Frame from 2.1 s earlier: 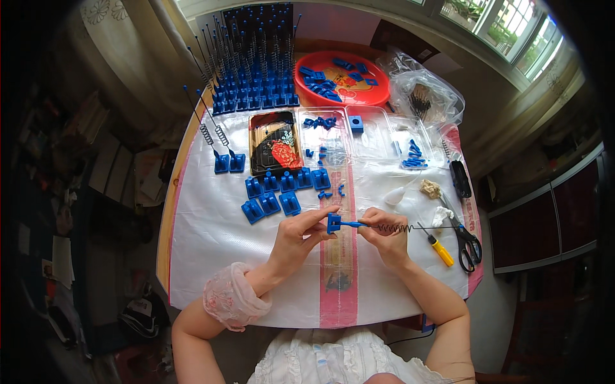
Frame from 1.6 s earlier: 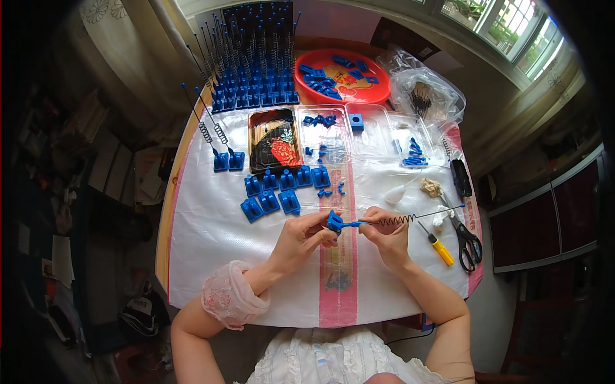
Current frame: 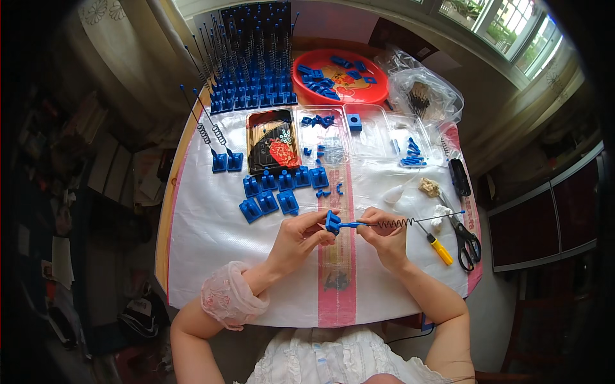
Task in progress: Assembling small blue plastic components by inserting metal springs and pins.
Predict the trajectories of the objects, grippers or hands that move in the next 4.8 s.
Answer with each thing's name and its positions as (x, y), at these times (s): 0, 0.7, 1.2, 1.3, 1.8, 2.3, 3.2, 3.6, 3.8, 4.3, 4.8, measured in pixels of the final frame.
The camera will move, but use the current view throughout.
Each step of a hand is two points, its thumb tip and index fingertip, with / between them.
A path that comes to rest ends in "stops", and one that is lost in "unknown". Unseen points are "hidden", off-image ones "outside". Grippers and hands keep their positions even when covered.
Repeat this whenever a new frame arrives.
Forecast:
blue plastic base with spring antenna: (377, 224) (377, 224) (377, 225) (377, 224) (377, 225) (377, 224) (368, 223) stops
right hand: (357, 229)/(359, 224) (357, 229)/(359, 223) (357, 229)/(358, 222) (357, 229)/(358, 222) (357, 229)/(358, 223) (357, 229)/(357, 223) (351, 232)/(351, 225) (349, 235)/(349, 231) (350, 234)/(349, 234) (349, 235)/(348, 235) (350, 233)/(350, 227)

